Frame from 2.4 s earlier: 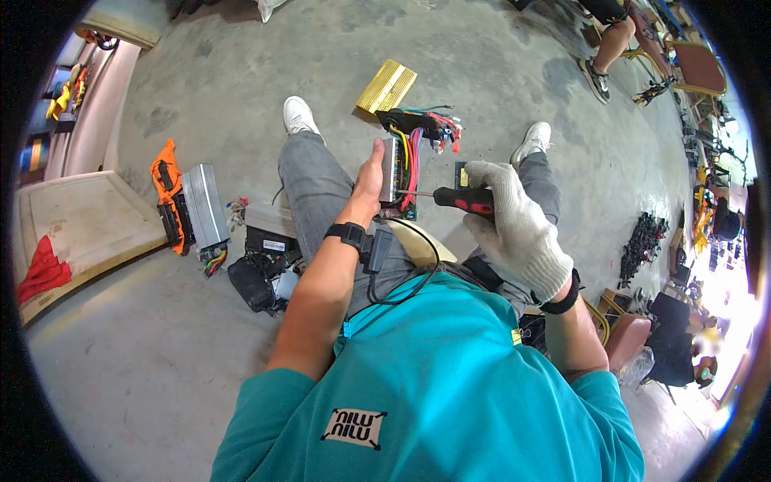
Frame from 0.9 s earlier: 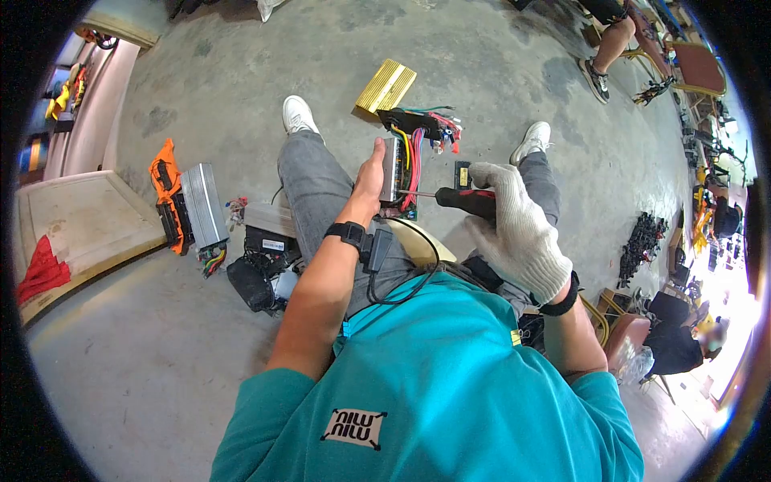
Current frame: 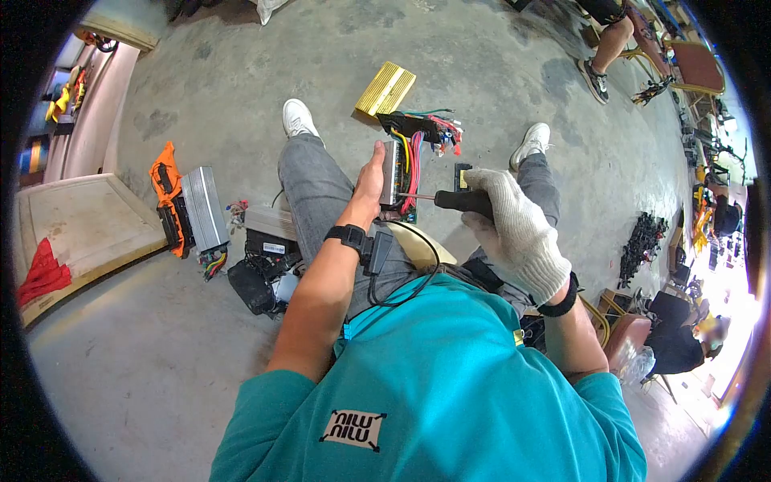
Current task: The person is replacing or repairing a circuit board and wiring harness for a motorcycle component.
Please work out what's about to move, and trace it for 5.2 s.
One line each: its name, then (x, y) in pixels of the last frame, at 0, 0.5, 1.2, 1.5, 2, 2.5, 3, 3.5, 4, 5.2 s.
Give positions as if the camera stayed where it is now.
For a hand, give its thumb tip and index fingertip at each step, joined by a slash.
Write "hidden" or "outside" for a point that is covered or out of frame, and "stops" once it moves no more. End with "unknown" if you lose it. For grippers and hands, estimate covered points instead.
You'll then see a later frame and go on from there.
circuit board with colorful wiring harness: (400, 175) (400, 175) (360, 177) (359, 176) (357, 172) (358, 168) (382, 174) stops
red and black screwdriver: (445, 200) (445, 197) (458, 170) (425, 164) (406, 157) (418, 148) (475, 176) (473, 188) (470, 185) (459, 186)
left hand: (375, 141)/(403, 155) (375, 141)/(401, 155) (335, 146)/(377, 161) (338, 146)/(377, 158) (330, 149)/(375, 156) (328, 147)/(380, 153) (353, 140)/(401, 157) (361, 139)/(409, 164) (364, 138)/(410, 166) (357, 138)/(403, 161)
right hand: (467, 216)/(472, 177) (465, 212)/(467, 189) (472, 166)/(472, 167) (428, 165)/(429, 171) (406, 154)/(412, 162) (423, 145)/(427, 153) (498, 178)/(490, 180) (497, 188)/(489, 193) (494, 185)/(487, 188) (479, 192)/(476, 188)

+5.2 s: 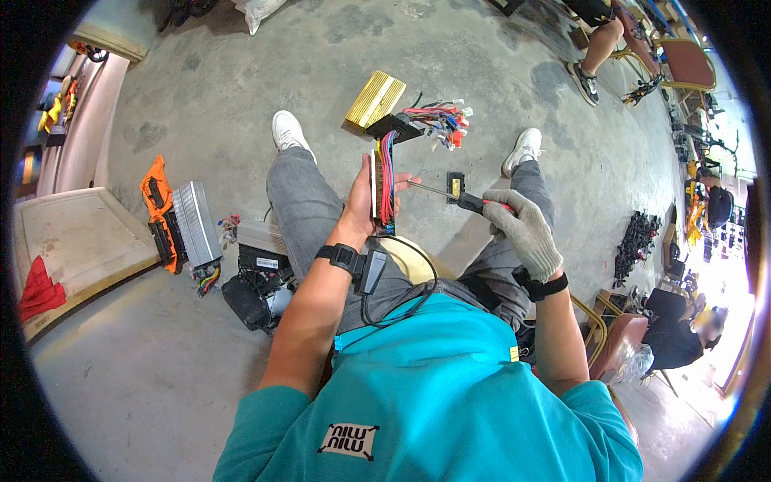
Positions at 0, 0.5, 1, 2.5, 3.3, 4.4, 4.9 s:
red and black screwdriver: (467, 201) (467, 201) (463, 198) (480, 195) (446, 222) (439, 230) (439, 229)
right hand: (488, 207)/(483, 203) (487, 208)/(483, 204) (481, 213)/(485, 195) (501, 215)/(510, 190) (476, 243)/(478, 214) (466, 256)/(452, 227) (457, 258)/(461, 218)

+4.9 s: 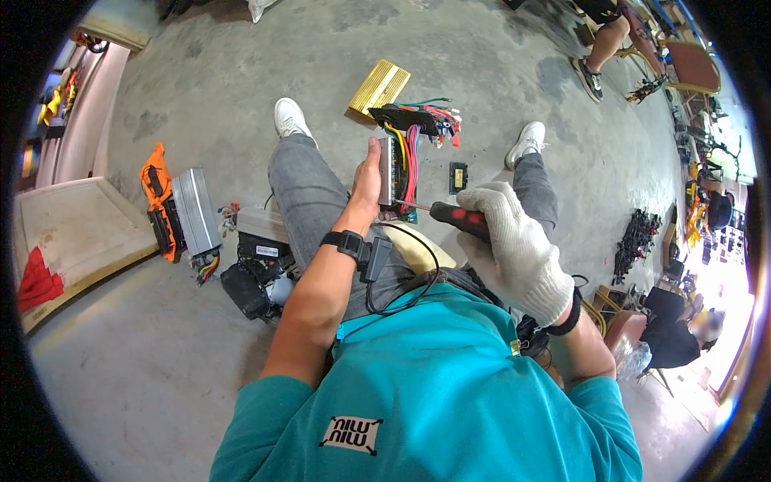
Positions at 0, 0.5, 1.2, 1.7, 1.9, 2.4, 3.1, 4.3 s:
right hand: (461, 242)/(466, 200) (470, 228)/(479, 183) (476, 224)/(485, 181) (475, 226)/(483, 187) (475, 225)/(485, 183) (471, 221)/(484, 177) stops

